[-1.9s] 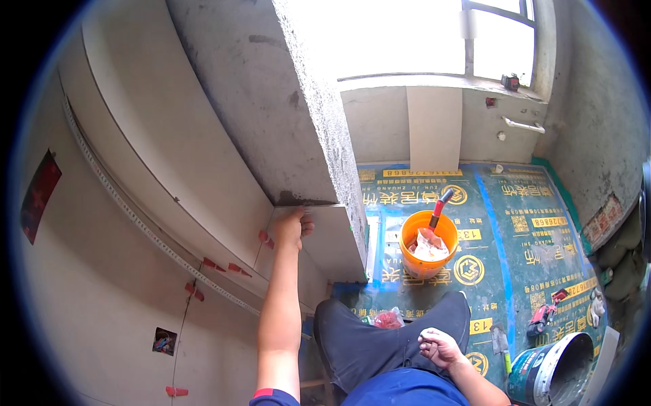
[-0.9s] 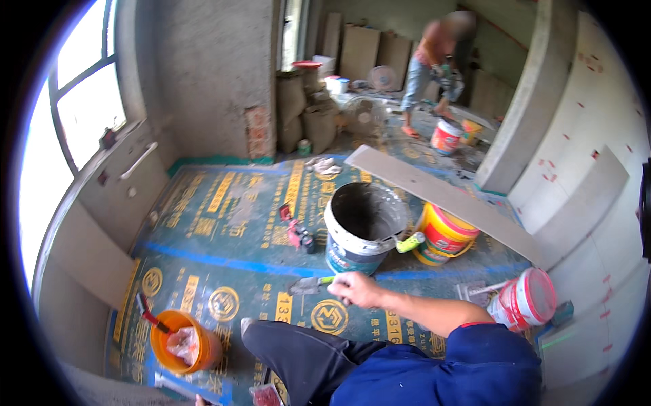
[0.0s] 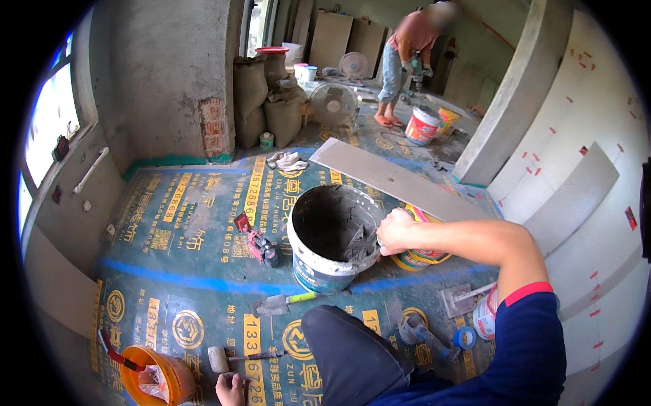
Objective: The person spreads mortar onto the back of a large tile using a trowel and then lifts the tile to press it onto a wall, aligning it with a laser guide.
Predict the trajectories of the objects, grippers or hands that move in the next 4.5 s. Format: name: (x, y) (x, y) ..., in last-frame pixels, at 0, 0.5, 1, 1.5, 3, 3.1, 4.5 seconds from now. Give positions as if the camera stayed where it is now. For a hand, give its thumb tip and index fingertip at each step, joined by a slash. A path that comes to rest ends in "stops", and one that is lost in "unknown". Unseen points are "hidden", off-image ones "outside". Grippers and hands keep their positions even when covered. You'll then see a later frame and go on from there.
green-handled mortar trowel: (370, 240) (346, 204) (375, 235) (340, 204) (347, 246) (345, 242) (453, 194)
left hand: (234, 372)/(237, 380) (300, 268)/(284, 268) (316, 263)/(300, 266) (319, 265)/(301, 264) (316, 260)/(301, 263) (316, 260)/(301, 263) (300, 266)/(295, 264)
right hand: (388, 248)/(394, 239) (357, 215)/(355, 212) (367, 242)/(381, 237) (355, 211)/(366, 201) (355, 252)/(361, 245) (355, 250)/(359, 243) (458, 210)/(465, 212)

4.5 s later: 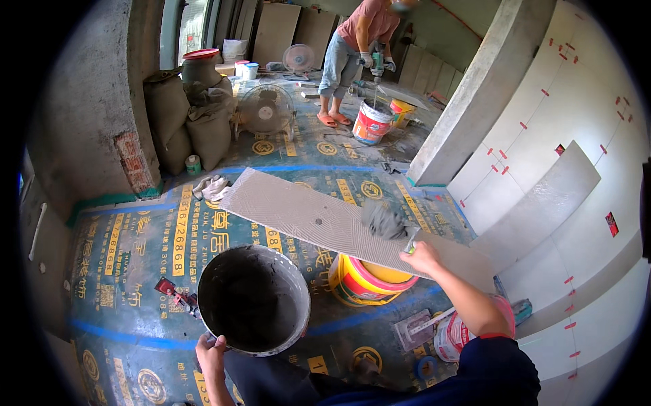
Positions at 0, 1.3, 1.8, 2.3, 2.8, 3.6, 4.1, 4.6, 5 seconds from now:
green-handled mortar trowel: (397, 231) (266, 306) (256, 300) (308, 281) (450, 256) (264, 285) (278, 314) (251, 299) (271, 281)
right hand: (403, 252)/(413, 250) (256, 301)/(265, 308) (258, 296)/(269, 304) (331, 280)/(333, 294) (454, 266)/(463, 266) (271, 294)/(273, 284) (271, 310)/(292, 303) (256, 291)/(273, 294) (287, 271)/(293, 280)

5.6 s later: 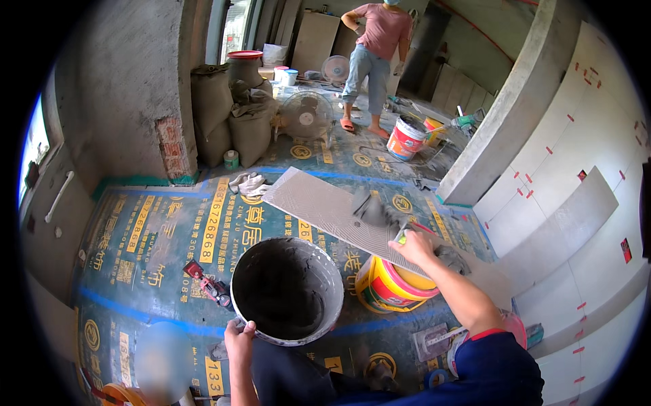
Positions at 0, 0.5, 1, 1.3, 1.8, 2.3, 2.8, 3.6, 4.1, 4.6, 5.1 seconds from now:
green-handled mortar trowel: (389, 221) (342, 226) (297, 300) (301, 296) (409, 300) (490, 299) (464, 326) (480, 331) (452, 338) (471, 314) (488, 331)
left hand: (250, 321)/(246, 319) (249, 326)/(239, 327) (280, 389)/(261, 381) outside outside (306, 315)/(301, 319) (273, 225)/(267, 200) (269, 221)/(260, 196) (264, 221)/(259, 197) (274, 227)/(262, 200) (265, 232)/(258, 206)
right hand: (394, 238)/(409, 237) (356, 245)/(367, 245) (296, 298)/(315, 303) (308, 294)/(325, 298) (430, 308)/(432, 322) (498, 311)/(506, 314) (441, 337)/(445, 342) (454, 335)/(457, 340) (422, 334)/(429, 342) (455, 326)/(454, 333) (484, 337)/(475, 349)

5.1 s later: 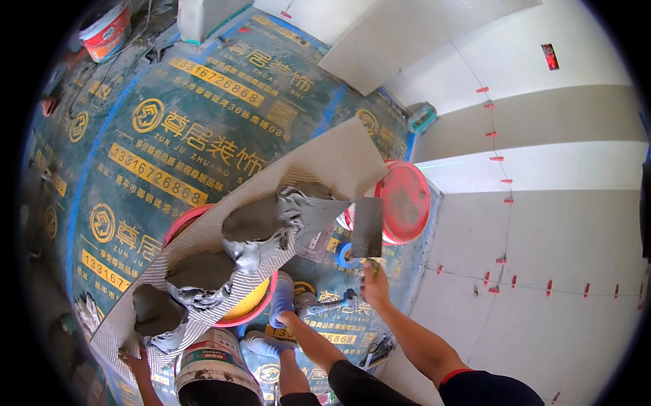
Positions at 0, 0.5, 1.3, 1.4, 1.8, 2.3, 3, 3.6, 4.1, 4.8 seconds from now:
green-handled mortar trowel: (367, 238) (238, 293) (260, 243) (266, 218) (358, 124) (350, 133) (206, 315) (276, 258) (344, 207) (372, 207)
right hand: (366, 262)/(364, 268) (268, 319)/(272, 325) (287, 278)/(300, 275) (286, 247)/(303, 245) (357, 146)/(369, 152) (361, 146)/(361, 163) (236, 350)/(247, 345) (297, 284)/(306, 284) (356, 228)/(360, 234) (378, 228)/(365, 245)

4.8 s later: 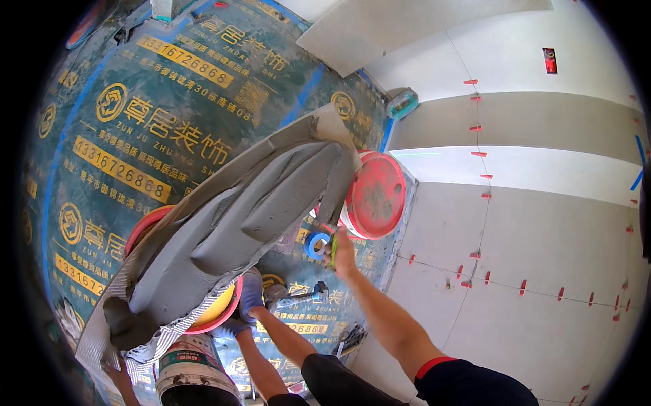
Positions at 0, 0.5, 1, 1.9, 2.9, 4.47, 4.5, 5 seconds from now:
green-handled mortar trowel: (334, 203) (279, 223) (255, 261) (351, 164) (368, 174) (317, 142) (309, 135) (270, 149)
right hand: (340, 227)/(327, 243) (305, 259)/(306, 261) (271, 309)/(278, 296) (363, 186)/(362, 191) (370, 199)/(365, 205) (331, 148)/(325, 167) (326, 142)/(318, 161) (303, 164)/(315, 169)

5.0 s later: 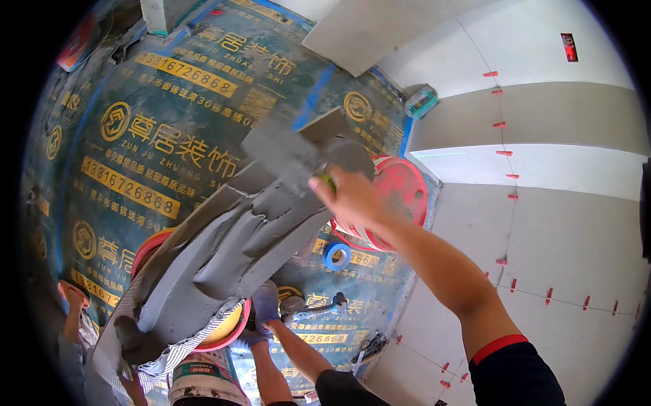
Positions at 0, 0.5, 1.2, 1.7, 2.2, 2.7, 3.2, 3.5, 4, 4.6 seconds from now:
green-handled mortar trowel: (291, 160) (370, 164) (353, 172) (266, 195) (308, 164) (357, 137) (284, 197) (301, 174) (379, 158) (411, 142)
right hand: (327, 178)/(343, 180) (397, 165)/(387, 183) (377, 190)/(368, 209) (291, 222)/(309, 224) (343, 211)/(353, 194) (381, 185)/(386, 169) (338, 235)/(336, 218) (357, 213)/(349, 199) (409, 169)/(400, 181) (416, 163)/(415, 179)

